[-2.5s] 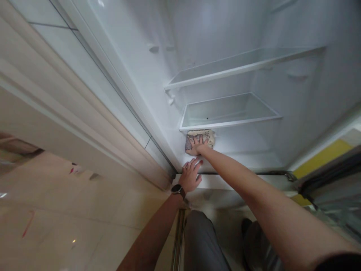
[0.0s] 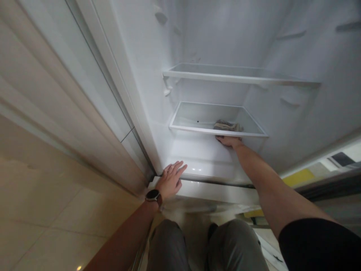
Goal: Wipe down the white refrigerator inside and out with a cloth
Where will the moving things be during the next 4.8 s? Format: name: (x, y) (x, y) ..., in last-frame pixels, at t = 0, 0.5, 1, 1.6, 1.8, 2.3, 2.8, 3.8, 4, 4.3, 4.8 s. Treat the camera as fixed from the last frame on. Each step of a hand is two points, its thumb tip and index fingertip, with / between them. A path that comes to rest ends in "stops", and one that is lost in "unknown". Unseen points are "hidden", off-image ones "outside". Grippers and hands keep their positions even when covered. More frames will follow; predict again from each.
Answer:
patterned beige and brown cloth: (228, 129) (230, 139) (232, 147) (235, 157) (235, 158) (233, 153) (231, 148) (228, 136) (228, 135) (228, 134) (227, 132)
right hand: (216, 136)/(223, 129) (218, 146)/(224, 138) (220, 157)/(224, 147) (221, 169)/(226, 156) (221, 171)/(226, 157) unknown

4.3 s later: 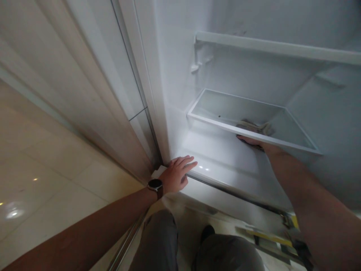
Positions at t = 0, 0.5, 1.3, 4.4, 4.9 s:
patterned beige and brown cloth: (253, 138) (253, 135) (244, 159) hidden (232, 138)

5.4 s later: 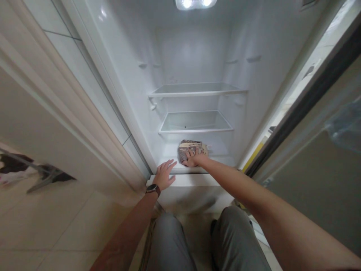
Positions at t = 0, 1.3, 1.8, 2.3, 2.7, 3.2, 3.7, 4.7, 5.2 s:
patterned beige and brown cloth: hidden (184, 143) (181, 141) (177, 139) (176, 148) (195, 151) (200, 146) (208, 138) (195, 136)
left hand: (173, 176)/(176, 163) (171, 176)/(176, 163) (171, 177)/(177, 164) (169, 176)/(177, 163) (171, 176)/(178, 172) (173, 179)/(177, 177) (174, 178)/(176, 179) stops

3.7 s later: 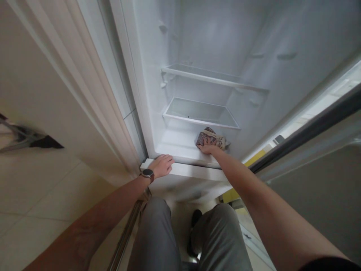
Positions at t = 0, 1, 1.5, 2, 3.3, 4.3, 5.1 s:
patterned beige and brown cloth: (201, 139) (210, 133) (197, 129) (185, 125) (176, 140) (176, 138) (177, 137)
left hand: (170, 165)/(172, 167) (169, 165)/(169, 167) (169, 166)/(170, 167) (169, 167)/(170, 168) (166, 165)/(167, 168) (189, 144)/(184, 134) (188, 142)/(185, 134)

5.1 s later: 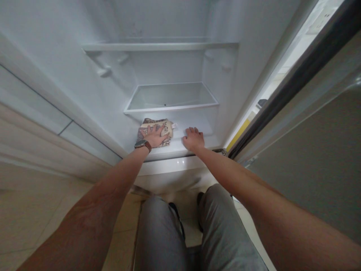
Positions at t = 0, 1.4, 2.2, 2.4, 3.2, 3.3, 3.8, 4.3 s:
patterned beige and brown cloth: (156, 132) (155, 114) (156, 132) (155, 132) hidden hidden hidden hidden
left hand: (168, 134)/(164, 125) (167, 115)/(161, 112) (169, 136)/(162, 127) (170, 136)/(162, 126) unknown

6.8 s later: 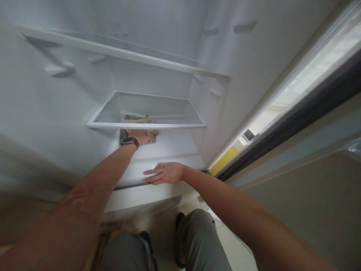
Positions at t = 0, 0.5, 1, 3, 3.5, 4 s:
patterned beige and brown cloth: (139, 129) (147, 145) (148, 146) (157, 129) hidden hidden
left hand: (157, 133)/(149, 126) (163, 148)/(155, 137) (165, 149)/(155, 139) (172, 134)/(165, 127) unknown

